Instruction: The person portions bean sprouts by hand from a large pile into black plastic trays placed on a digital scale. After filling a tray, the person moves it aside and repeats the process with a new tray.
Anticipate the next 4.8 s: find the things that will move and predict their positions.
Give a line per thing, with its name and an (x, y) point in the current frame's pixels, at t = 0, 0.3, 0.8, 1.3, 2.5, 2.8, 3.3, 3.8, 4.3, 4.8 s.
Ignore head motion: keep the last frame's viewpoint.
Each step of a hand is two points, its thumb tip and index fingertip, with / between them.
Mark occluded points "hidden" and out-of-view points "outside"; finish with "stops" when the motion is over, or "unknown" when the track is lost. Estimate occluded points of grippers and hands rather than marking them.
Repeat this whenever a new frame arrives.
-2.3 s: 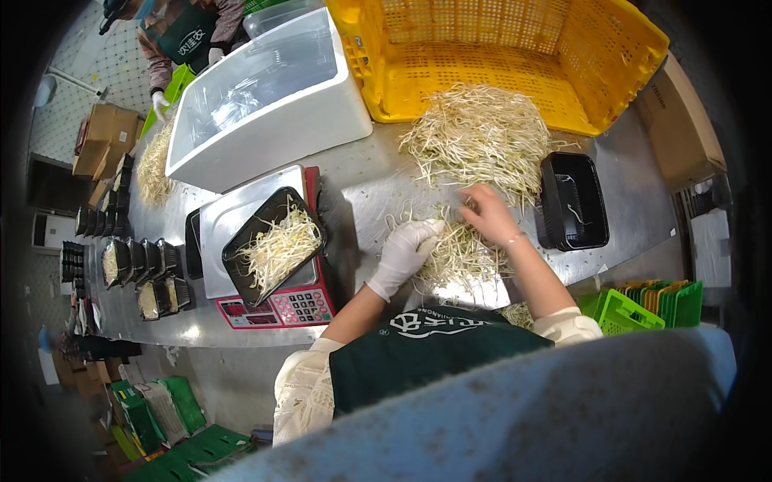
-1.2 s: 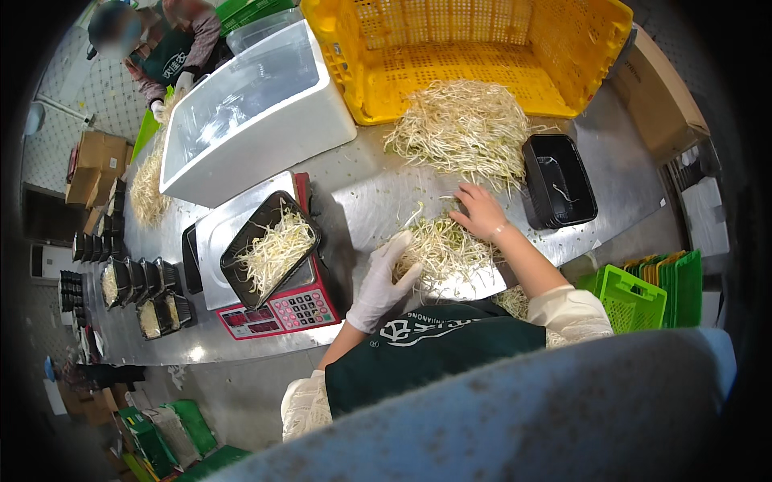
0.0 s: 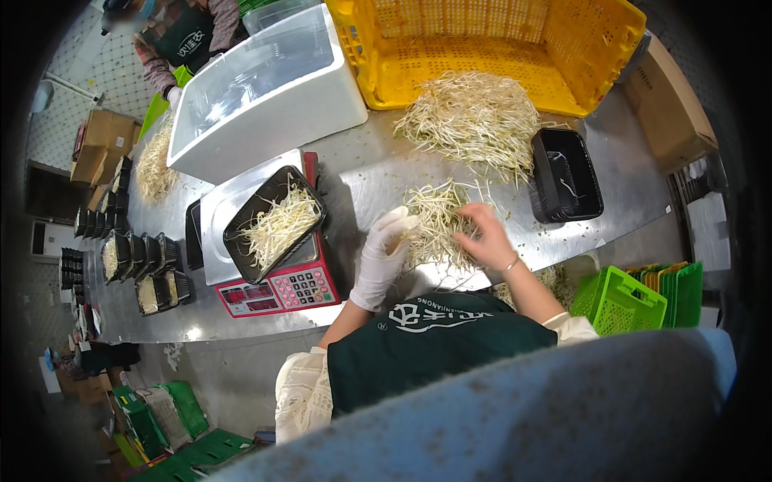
handful of bean sprouts: (437, 222) (423, 225) (430, 233) (437, 210) (426, 223) (424, 226) (427, 226) (461, 231) (579, 171) (563, 184)
left hand: (411, 240)/(412, 223) (395, 234)/(383, 212) (420, 261)/(410, 214) (412, 234)/(410, 217) (388, 243)/(371, 221) (400, 237)/(394, 223) (416, 247)/(416, 234) (399, 266)/(367, 229) (427, 204)/(432, 191) (411, 224)/(408, 204)
right hand: (456, 239)/(459, 213) (452, 233)/(454, 204) (451, 278)/(445, 247) (464, 221)/(459, 197) (469, 237)/(463, 209) (450, 239)/(447, 212) (432, 263)/(428, 222) (468, 226)/(461, 207) (586, 178)/(584, 157) (443, 223)/(438, 198)

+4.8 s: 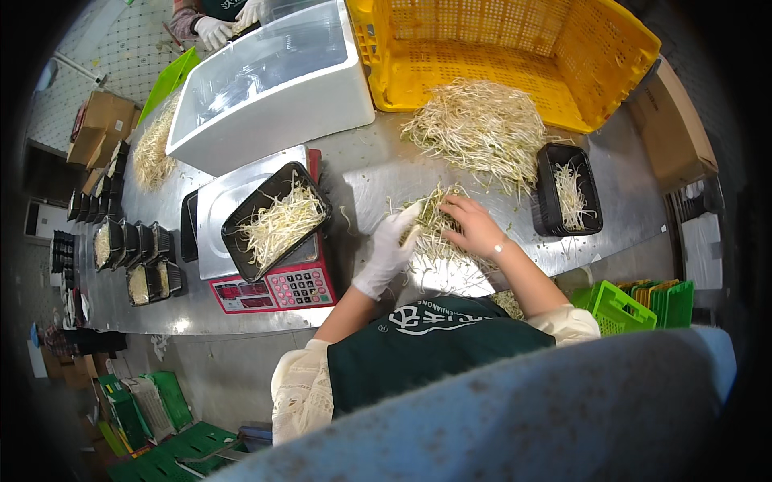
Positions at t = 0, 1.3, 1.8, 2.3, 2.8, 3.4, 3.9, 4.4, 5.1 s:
small handful of bean sprouts: (434, 235) (439, 241) (427, 248) (427, 242) (431, 246) (433, 242) (436, 256) (441, 267) (460, 245)
left hand: (415, 230)/(414, 210) (396, 246)/(385, 221) (407, 277)/(396, 231) (403, 264)/(399, 232) (411, 235)/(408, 223) (426, 248)/(426, 224) (405, 277)/(401, 253) (432, 276)/(433, 249) (408, 274)/(406, 258)
right hand: (447, 231)/(444, 205) (532, 276)/(540, 274) (454, 279)/(467, 235) (477, 263)/(482, 236) (451, 234)/(455, 224) (444, 253)/(441, 233) (471, 291)/(471, 272) (454, 276)/(443, 250) (456, 253)/(457, 234)

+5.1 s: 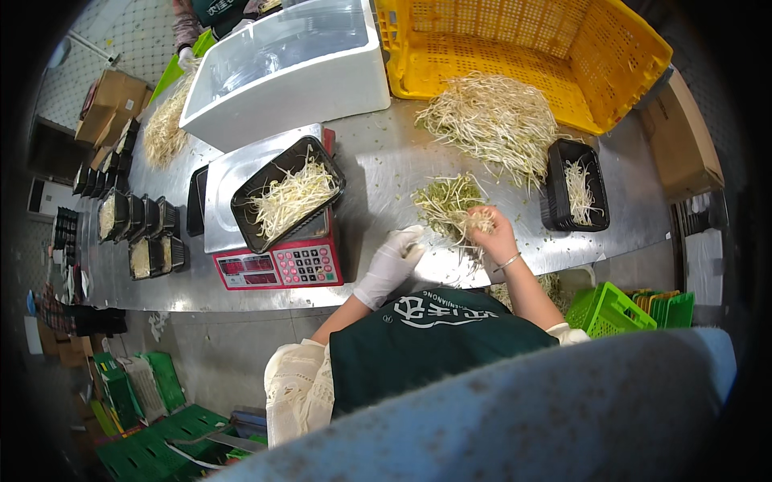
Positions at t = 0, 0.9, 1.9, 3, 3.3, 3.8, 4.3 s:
small handful of bean sprouts: (474, 223) (581, 179) hidden hidden hidden hidden hidden
large bunch of bean sprouts: hidden hidden (520, 101) (518, 94) (549, 77) (444, 195) (445, 198)
left hand: (421, 248)/(420, 234) (447, 256)/(427, 207) (499, 225)/(506, 205) (466, 215)/(474, 205) (418, 219)/(423, 208) (388, 208)/(394, 209) (386, 212)/(393, 207)
right hand: (470, 230)/(471, 212) (535, 207)/(535, 191) (555, 258)/(567, 240) (513, 102)/(525, 79) (559, 74)/(563, 54) (409, 209)/(417, 162) (485, 147)/(484, 143)

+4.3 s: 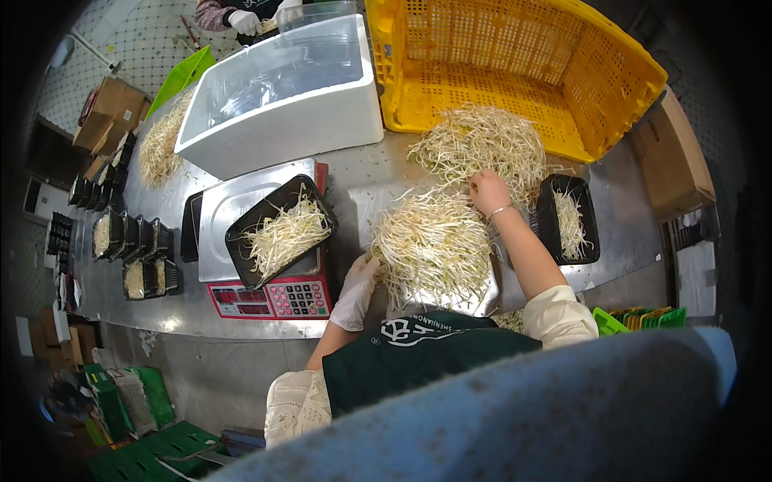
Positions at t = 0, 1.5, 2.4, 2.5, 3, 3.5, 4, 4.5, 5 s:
large bunch of bean sprouts: (433, 245) (435, 252) (431, 249) (431, 250) (419, 261) (424, 260) (446, 239) (448, 233) (444, 238)
left hand: (376, 257)/(382, 250) (427, 245)/(410, 223) (419, 243)/(399, 221) (419, 243)/(398, 220) (412, 249)/(397, 231) (406, 252)/(396, 232) (442, 232)/(437, 215) (398, 237)/(392, 230) (421, 222)/(416, 203)
right hand: (474, 188)/(473, 184) (448, 264)/(456, 230) (458, 229)/(460, 221) (450, 239)/(452, 233) (441, 262)/(443, 258) (510, 293)/(514, 290) (450, 250)/(455, 220) (463, 276)/(471, 239) (468, 234)/(466, 206)

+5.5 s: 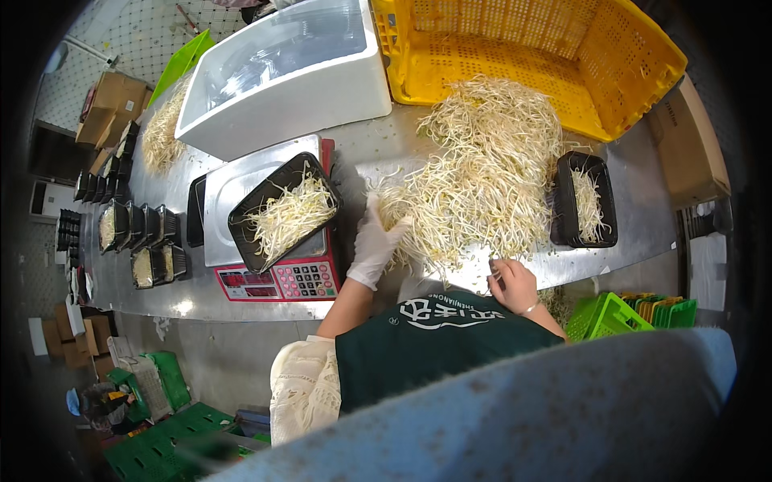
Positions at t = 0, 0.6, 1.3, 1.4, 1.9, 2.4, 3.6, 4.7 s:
large bunch of bean sprouts: (434, 219) (410, 230) (388, 239) (386, 239) (385, 233) (376, 236) (407, 223) (430, 217)
left hand: (403, 221)/(378, 196) (366, 231)/(368, 229) (358, 230)/(353, 220) (352, 232)/(344, 222) (366, 238)/(345, 217) (346, 248)/(328, 224) (377, 239)/(346, 206) (403, 227)/(381, 193)
right hand: (490, 276)/(493, 261) (460, 237)/(459, 219) (404, 220)/(404, 210) (400, 227)/(401, 220) (408, 222)/(411, 218) (391, 205)/(394, 204) (465, 231)/(463, 210) (493, 212)/(495, 191)

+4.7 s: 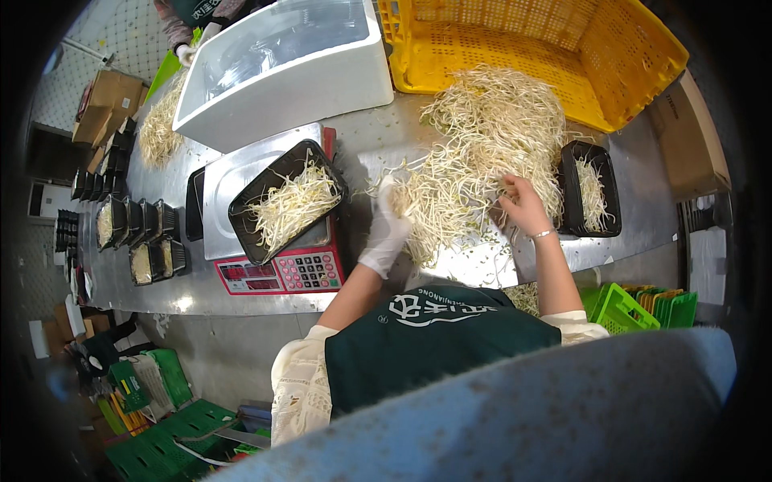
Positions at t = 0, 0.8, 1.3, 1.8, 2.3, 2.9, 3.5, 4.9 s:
black plastic tray with bean sprouts: (287, 202) (287, 202) (287, 202) (287, 202) (287, 202) (287, 202) (287, 202) (379, 197)
large bunch of bean sprouts: (438, 205) (415, 213) (393, 217) (407, 211) (406, 190) (416, 217) (426, 217) (512, 208)
left hand: (410, 216)/(387, 181) (409, 228)/(373, 195) (382, 228)/(356, 200) (380, 233)/(353, 199) (381, 207)/(359, 176) (405, 254)/(398, 223) (393, 217)/(395, 195) (331, 243)/(316, 182)
right hand: (502, 201)/(504, 179) (437, 233)/(434, 199) (427, 235)/(418, 213) (444, 198)/(440, 174) (458, 187)/(453, 164) (426, 213)/(434, 177) (468, 230)/(452, 194) (515, 227)/(500, 170)

